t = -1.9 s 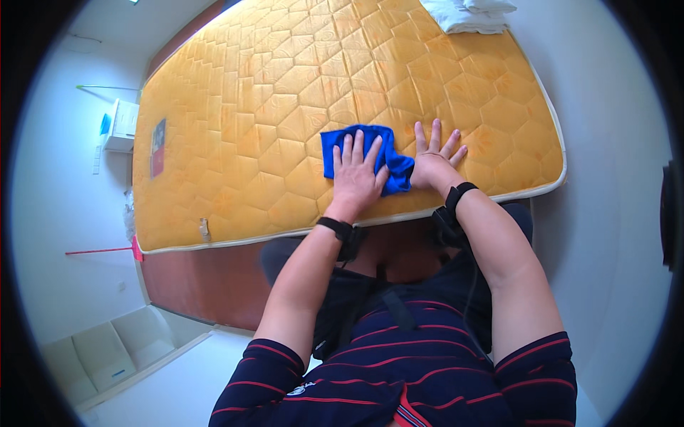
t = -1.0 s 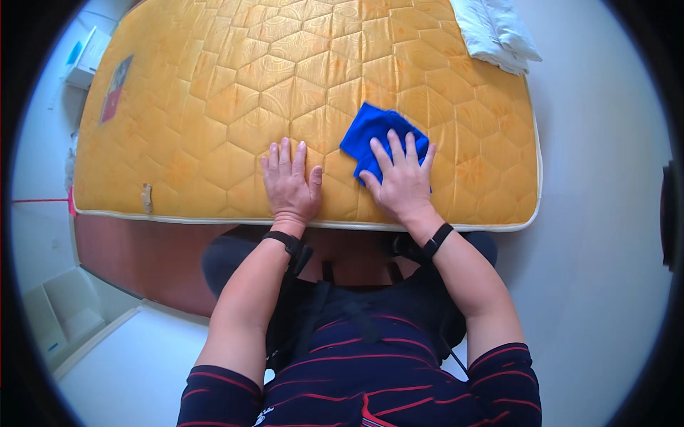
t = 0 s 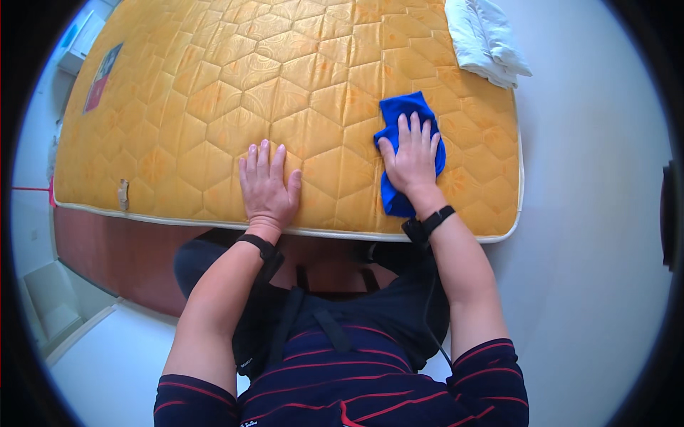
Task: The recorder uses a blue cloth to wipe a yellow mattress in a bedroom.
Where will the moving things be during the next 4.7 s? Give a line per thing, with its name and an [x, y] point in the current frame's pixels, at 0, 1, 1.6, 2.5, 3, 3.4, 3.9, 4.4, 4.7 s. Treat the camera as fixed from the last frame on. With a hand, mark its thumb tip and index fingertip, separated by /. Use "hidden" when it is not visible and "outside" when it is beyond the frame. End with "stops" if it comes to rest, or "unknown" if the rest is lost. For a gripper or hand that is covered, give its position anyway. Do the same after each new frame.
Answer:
blue cloth: [410, 149] [413, 145] [432, 111] [429, 179] [411, 182] [409, 174] [408, 171] [421, 181] [424, 186]
dark wooden stool: [336, 284] [336, 284] [336, 284] [336, 284] [336, 284] [336, 284] [335, 288] [333, 291] [299, 299]
left hand: [295, 172]/[279, 147] [296, 173]/[282, 146] [291, 178]/[276, 150] [290, 169]/[277, 142] [292, 169]/[278, 143] [244, 193]/[241, 180] unknown
right hand: [381, 143]/[404, 117] [396, 135]/[412, 113] [407, 94]/[428, 79] [411, 173]/[431, 150] [396, 169]/[423, 154] [389, 160]/[414, 147] [391, 162]/[415, 144] [408, 176]/[428, 156] [415, 186]/[433, 164]

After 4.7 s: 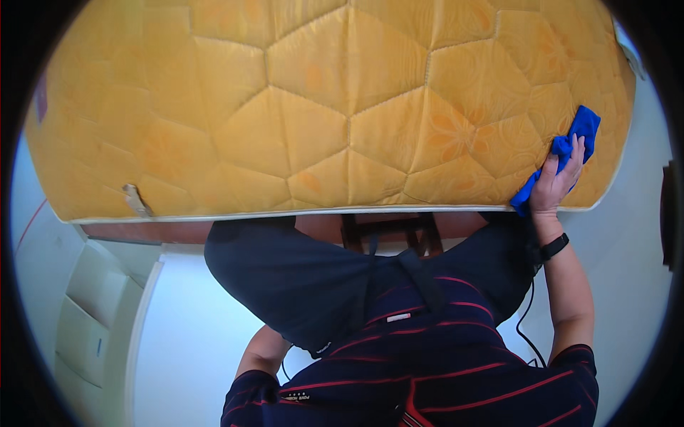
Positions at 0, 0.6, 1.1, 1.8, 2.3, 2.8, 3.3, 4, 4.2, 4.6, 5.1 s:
blue cloth: [560, 156] [466, 120] [473, 111] [501, 0] outside [462, 83] outside [440, 77] [463, 71] [463, 0] [463, 116]
dark wooden stool: [391, 233] [338, 222] stops
left hand: [315, 257]/[319, 259] [193, 220]/[196, 212] [166, 156]/[138, 145] [263, 54]/[245, 9] [273, 48]/[256, 4] [271, 40]/outside [274, 52]/[258, 6] [273, 40]/outside [275, 39]/outside [276, 40]/outside [269, 38]/outside
right hand: [552, 151]/[574, 135] [444, 106]/[475, 83] [431, 91]/[470, 60] outside outside [418, 71]/[446, 27] unknown

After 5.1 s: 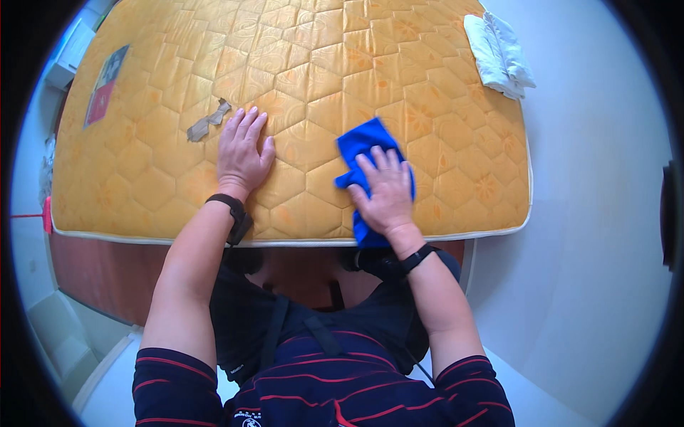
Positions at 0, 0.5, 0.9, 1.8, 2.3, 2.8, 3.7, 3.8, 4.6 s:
blue cloth: [375, 179] [320, 169] [382, 195] [336, 186] [335, 188] [340, 151] [350, 90] [351, 79] [309, 113]
left hand: [268, 139]/[263, 113] [269, 138]/[264, 112] [262, 177]/[253, 151] [266, 183]/[254, 157] [268, 185]/[256, 157] [269, 186]/[257, 158] [269, 195]/[257, 164] [269, 197]/[258, 166] [272, 192]/[260, 162]
right hand: [350, 188]/[361, 157] [292, 176]/[306, 144] [353, 197]/[373, 170] [302, 189]/[318, 157] [311, 194]/[315, 161] [314, 147]/[331, 119] [320, 85]/[340, 61] [321, 68]/[342, 48] [283, 113]/[291, 87]

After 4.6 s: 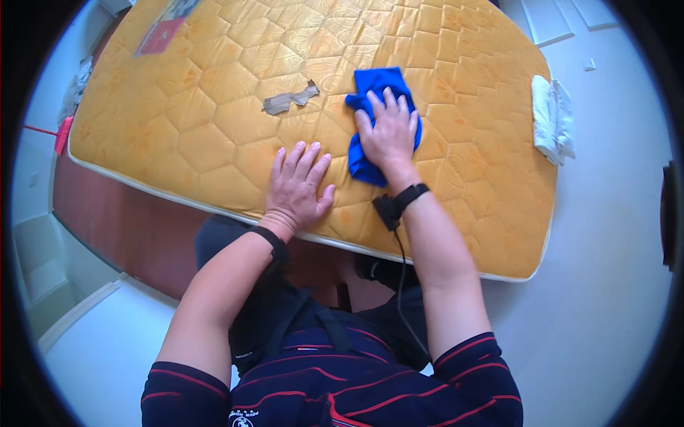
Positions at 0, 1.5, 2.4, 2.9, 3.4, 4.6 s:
blue cloth: [383, 124] [382, 153] [391, 143] [375, 181] [382, 181] [389, 170]
right hand: [359, 115]/[372, 93] [356, 147]/[372, 122] [363, 128]/[385, 104] [348, 182]/[362, 155] [355, 173]/[377, 144] [363, 157]/[387, 135]

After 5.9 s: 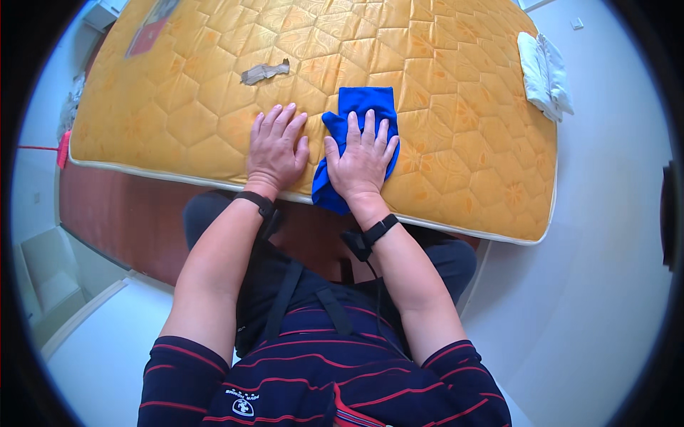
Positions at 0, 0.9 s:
right hand: [331, 141]/[357, 116] [417, 148]/[450, 138]

